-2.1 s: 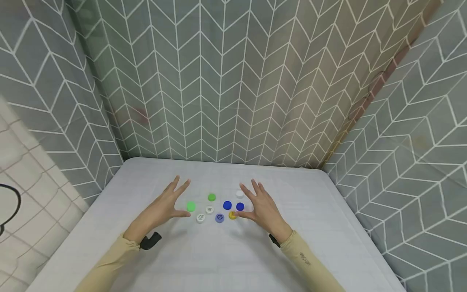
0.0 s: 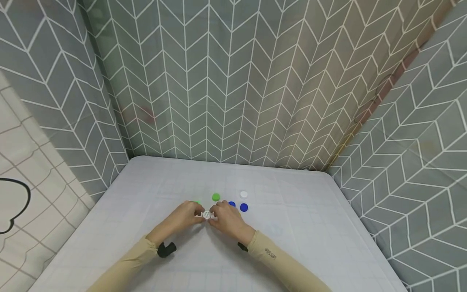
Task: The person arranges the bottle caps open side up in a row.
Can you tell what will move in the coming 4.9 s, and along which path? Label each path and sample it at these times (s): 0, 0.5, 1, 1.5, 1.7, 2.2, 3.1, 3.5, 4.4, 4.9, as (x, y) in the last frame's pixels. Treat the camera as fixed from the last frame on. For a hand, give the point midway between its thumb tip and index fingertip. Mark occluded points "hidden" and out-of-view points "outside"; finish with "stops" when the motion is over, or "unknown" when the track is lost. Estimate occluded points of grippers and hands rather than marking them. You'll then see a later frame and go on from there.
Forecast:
white bottle cap with printed top: (207, 215) (210, 212) (213, 213) (212, 214) (212, 215) (215, 214) (209, 218) (206, 224) (203, 237) (202, 241)
left hand: (202, 219) (206, 216) (210, 217) (210, 219) (210, 219) (212, 218) (206, 223) (202, 230) (198, 245) (197, 247)
right hand: (208, 219) (210, 216) (213, 217) (211, 218) (210, 217) (213, 218) (207, 221) (206, 227) (202, 241) (200, 246)

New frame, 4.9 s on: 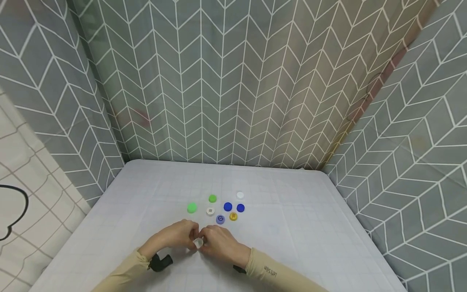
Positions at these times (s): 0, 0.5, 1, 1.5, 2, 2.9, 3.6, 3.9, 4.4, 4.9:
large light green bottle cap: (192, 208) (192, 208) (192, 208) (192, 208) (192, 208) (193, 208) (194, 209) (197, 210) (207, 208) (213, 208)
left hand: (193, 248) (192, 248) (190, 223) (186, 210) (182, 211) (187, 214) (190, 215) (193, 214) (203, 213) (209, 213)
right hand: (197, 246) (195, 246) (196, 221) (195, 215) (190, 216) (191, 214) (193, 214) (196, 213) (204, 211) (211, 212)

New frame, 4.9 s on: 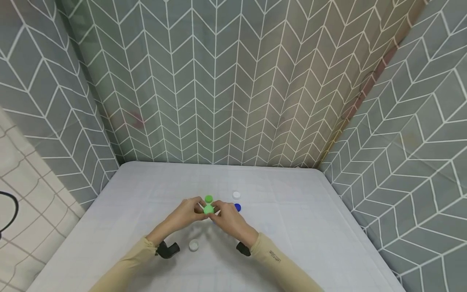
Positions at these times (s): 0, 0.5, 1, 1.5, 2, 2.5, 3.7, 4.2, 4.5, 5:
large light green bottle cap: (209, 209) (211, 209) (213, 210) (216, 211) (213, 213) (213, 215) (212, 242) (211, 243) stops
left hand: (205, 214) (208, 213) (209, 212) (211, 214) (211, 213) (212, 221) (208, 248) (208, 250) (208, 250) (210, 240)
right hand: (207, 213) (209, 212) (211, 213) (213, 215) (211, 216) (212, 218) (211, 247) (211, 249) (211, 249) (214, 239)

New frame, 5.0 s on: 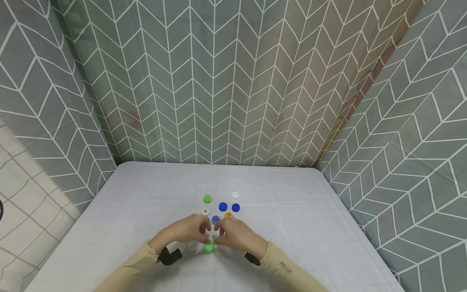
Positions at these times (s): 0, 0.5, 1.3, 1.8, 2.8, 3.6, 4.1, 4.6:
lavender bottle cap: (215, 220) (215, 220) (215, 220) (215, 219) (217, 215) (218, 209) (222, 207) (223, 207)
left hand: (208, 241) (210, 220) (209, 221) (210, 224) (213, 220) (217, 213) (217, 211) (220, 208)
right hand: (212, 239) (216, 221) (217, 222) (216, 223) (217, 219) (218, 211) (222, 210) (222, 209)

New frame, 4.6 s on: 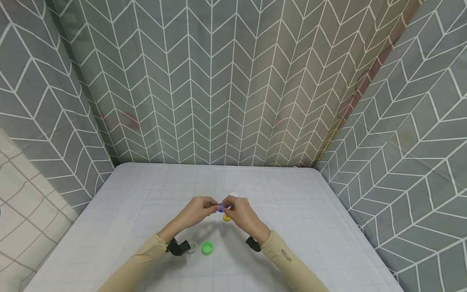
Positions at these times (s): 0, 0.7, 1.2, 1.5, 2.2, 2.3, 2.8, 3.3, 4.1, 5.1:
lavender bottle cap: (220, 208) (218, 209) (219, 210) (220, 209) (223, 218) (223, 220) (223, 232) (223, 241) (222, 246) (222, 247)
left hand: (218, 209) (216, 213) (216, 214) (216, 213) (219, 223) (219, 224) (219, 237) (220, 247) (219, 251) (218, 252)
right hand: (220, 210) (217, 213) (217, 211) (218, 212) (222, 222) (222, 224) (223, 236) (223, 245) (221, 251) (222, 252)

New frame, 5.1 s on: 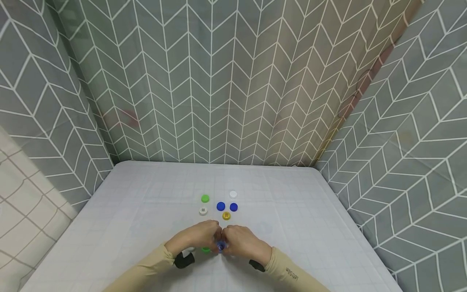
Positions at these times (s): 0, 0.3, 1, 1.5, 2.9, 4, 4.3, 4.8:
left hand: (217, 251) (218, 246) (224, 226) (224, 219) (225, 219) (224, 220) (225, 219) (226, 216)
right hand: (221, 251) (220, 244) (226, 224) (229, 215) (228, 214) (227, 219) (229, 218) (229, 215)

